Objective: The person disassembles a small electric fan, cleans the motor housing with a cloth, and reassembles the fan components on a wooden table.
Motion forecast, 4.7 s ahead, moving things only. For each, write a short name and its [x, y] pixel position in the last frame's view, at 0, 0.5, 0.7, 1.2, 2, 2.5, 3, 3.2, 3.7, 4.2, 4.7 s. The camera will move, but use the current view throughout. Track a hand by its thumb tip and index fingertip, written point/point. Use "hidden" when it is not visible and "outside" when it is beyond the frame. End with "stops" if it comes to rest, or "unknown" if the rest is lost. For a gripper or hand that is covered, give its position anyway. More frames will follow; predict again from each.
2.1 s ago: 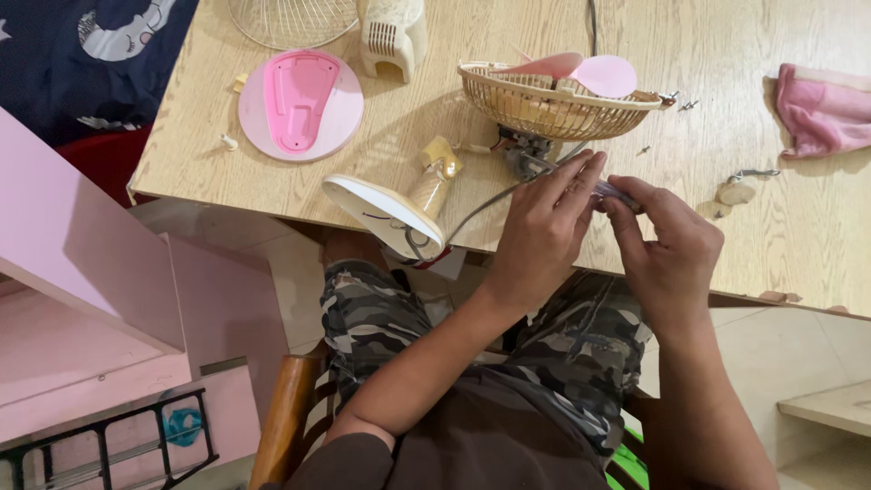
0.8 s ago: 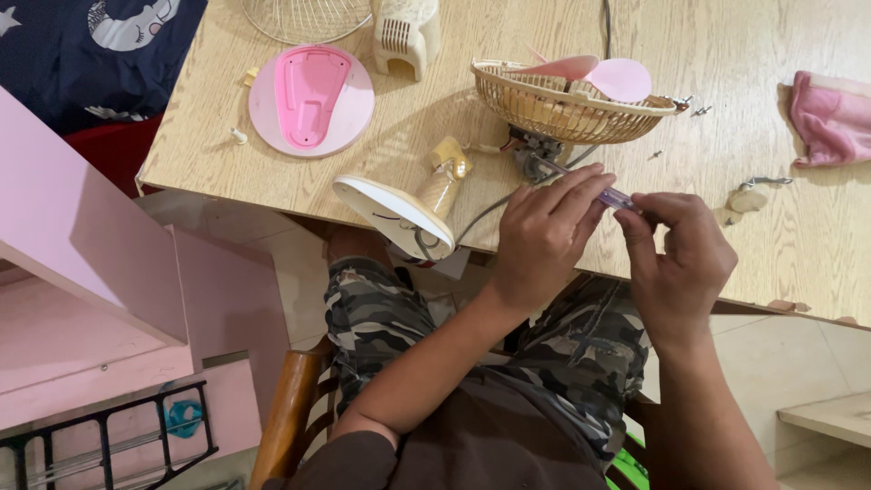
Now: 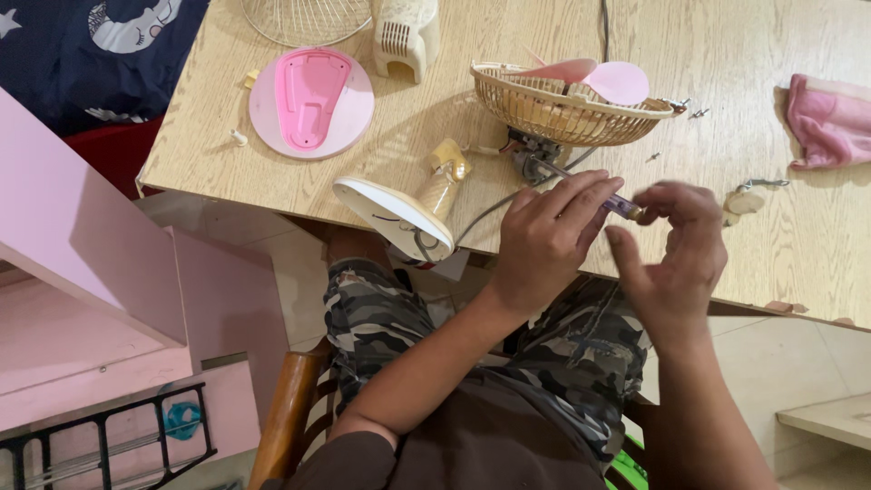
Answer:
purple-handled screwdriver: [608, 199] [606, 199] [607, 193] [607, 193] [611, 195] [614, 199] [634, 218] [630, 222] [682, 215] stops
left hand: [609, 209]/[620, 174] [611, 211]/[617, 177] [606, 209]/[616, 175] [604, 207]/[617, 171] [607, 209]/[616, 176] [607, 211]/[620, 180] [605, 234]/[624, 206] [591, 228]/[612, 208] [533, 205]/[527, 165] [526, 190]/[524, 146] [525, 191]/[525, 146]
right hand: [612, 227]/[656, 200] [620, 200]/[644, 195] [621, 204]/[633, 200] [627, 217]/[627, 215] [627, 202]/[643, 194] [621, 204]/[631, 200] [643, 222]/[650, 206] [629, 228]/[626, 214] [574, 198]/[580, 185] [538, 163]/[548, 150] [539, 162]/[548, 151]

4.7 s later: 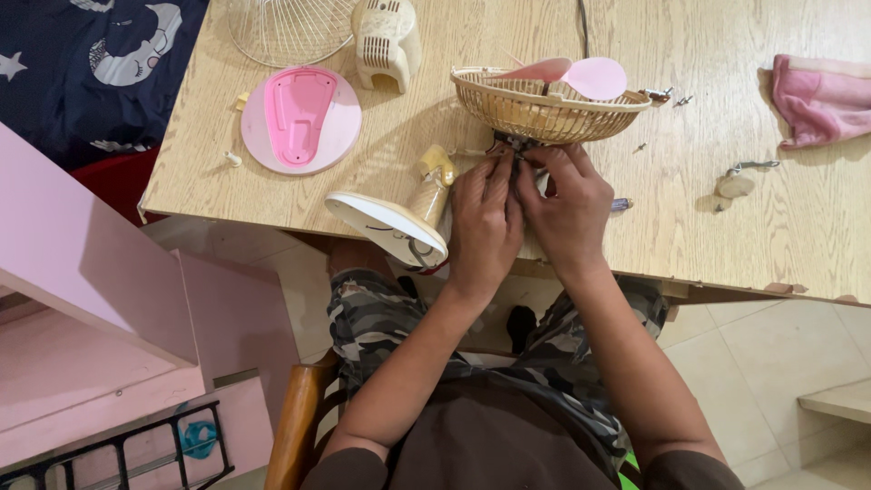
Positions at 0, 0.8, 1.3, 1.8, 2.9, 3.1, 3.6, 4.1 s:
small electric fan with pink blades: [544, 113] [543, 111] [543, 111] [543, 111] [543, 111] [543, 107] [542, 107] [538, 77]
small metal screw: hidden [593, 211] [672, 160] hidden hidden [642, 155] stops
gray gearbox cover: [524, 164] [524, 164] [524, 164] [524, 164] [524, 164] [524, 164] [527, 159] [523, 137]
left hand: [512, 194]/[508, 150] [584, 217]/[580, 204] [652, 181]/[673, 158] [635, 186]/[638, 152] [550, 195]/[558, 172] [520, 189]/[514, 144] [515, 178]/[518, 144] [514, 154]/[514, 119]
right hand: [523, 165]/[532, 154] [592, 215]/[594, 199] [674, 165]/[682, 163] [653, 158]/[660, 152] [609, 193]/[610, 171] [552, 192]/[567, 155] [538, 181]/[549, 144] [526, 169]/[543, 122]

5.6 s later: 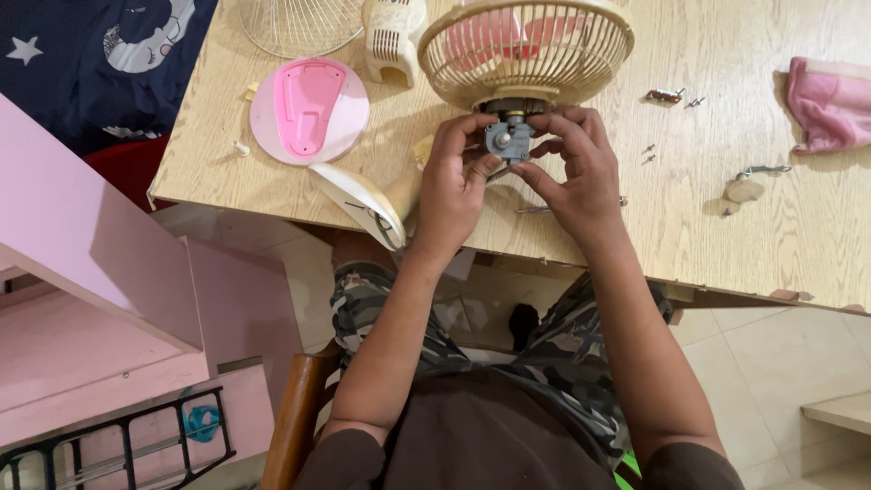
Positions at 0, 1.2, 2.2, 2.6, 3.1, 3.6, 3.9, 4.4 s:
small electric fan with pink blades: [523, 68] [532, 94] [534, 101] stops
gray gearbox cover: [508, 140] [525, 151] [660, 194] [646, 158] [631, 154] stops
left hand: [497, 156]/[490, 121] [515, 165]/[515, 127] [633, 214]/[639, 175] [629, 173]/[626, 139] [619, 160]/[608, 134] [583, 199]/[593, 178] [501, 178]/[493, 144] [508, 167]/[499, 129]
right hand: [512, 166]/[534, 120] [536, 171]/[553, 130] [661, 218]/[682, 181] [645, 183]/[670, 146] [637, 174]/[647, 144] [616, 178]/[629, 162] [540, 183]/[554, 159] [528, 164]/[539, 164]

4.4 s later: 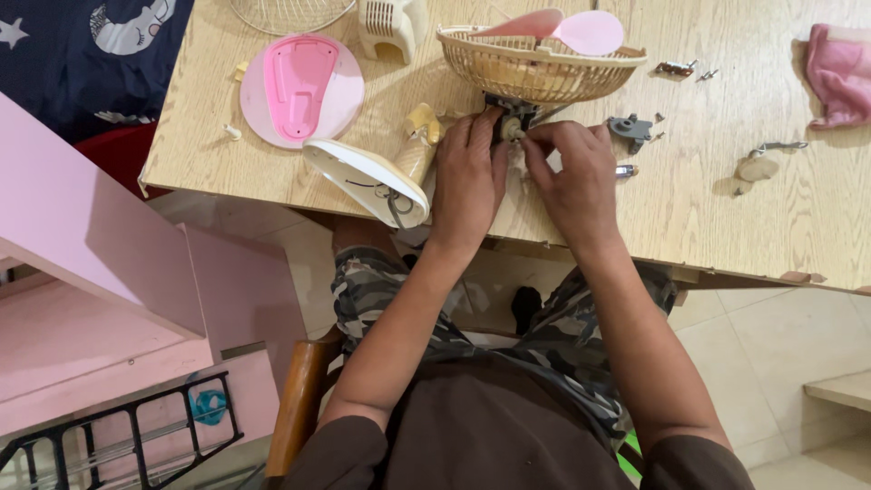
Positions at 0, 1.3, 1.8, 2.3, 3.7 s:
white plastic gear shaft: [519, 136] [537, 138] [558, 138] [581, 132] [649, 157]
round beige plastic gear: [510, 129] hidden [513, 129] [536, 153] [597, 150]
left hand: [504, 146]/[495, 106] [506, 152]/[511, 116] [509, 144]/[505, 124] [540, 171]/[526, 154] [516, 155]/[515, 140]
right hand: [525, 143]/[536, 142] [560, 145]/[565, 142] [590, 142]/[596, 143] [613, 141]/[622, 136] [657, 167]/[672, 159]

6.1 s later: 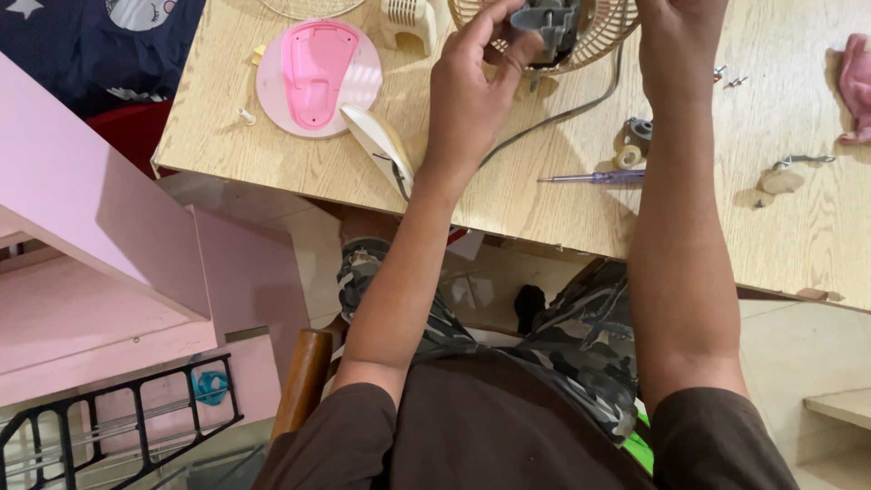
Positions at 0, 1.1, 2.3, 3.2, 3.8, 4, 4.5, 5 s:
small electric fan with pink blades: [544, 27] [549, 37] [566, 51] stops
pink cloth: [856, 88] [856, 88] [856, 88] outside [619, 145] [552, 193] [541, 205] [578, 180]
left hand: [539, 45]/[527, 6] [531, 123]/[524, 79] [801, 218]/[852, 159] outside [653, 152]/[651, 121] [565, 178]/[547, 138] [522, 175]/[523, 169] [527, 140]/[516, 88]

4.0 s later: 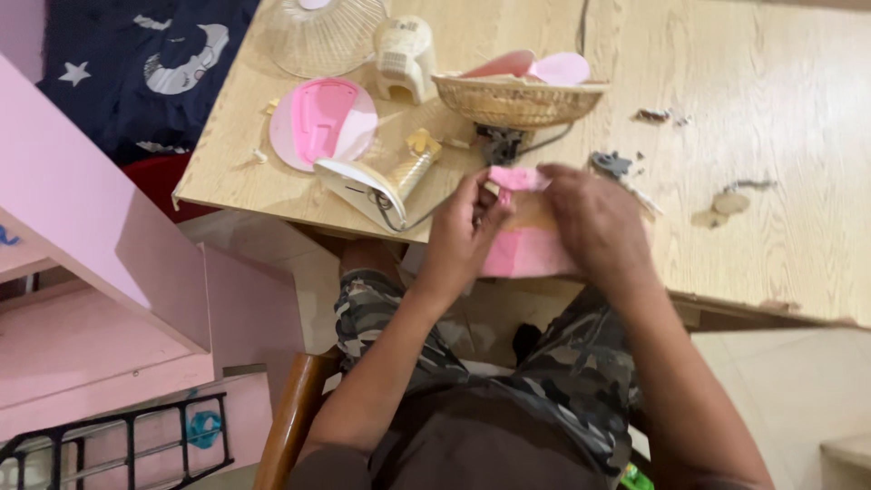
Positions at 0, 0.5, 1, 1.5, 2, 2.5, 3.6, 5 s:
small electric fan with pink blades: [517, 101] [517, 101] [522, 108] [523, 108] [485, 83] [483, 75] [496, 75] [472, 67]
pink cloth: [528, 229] [520, 240] [552, 218] [554, 219] [595, 186] [544, 129] [514, 150] [597, 30]
left hand: [515, 203]/[501, 171] [486, 204]/[489, 200] [494, 178]/[483, 136] [515, 171]/[492, 147] [507, 160]/[476, 139] [501, 158]/[472, 143] [504, 161]/[482, 141] [487, 147]/[467, 139]
right hand: [550, 186]/[557, 186] [493, 255]/[503, 197] [542, 216]/[551, 179] [529, 220]/[548, 180] [585, 163]/[600, 143] [501, 128]/[507, 94] [487, 149]/[486, 142] [555, 13]/[554, 4]

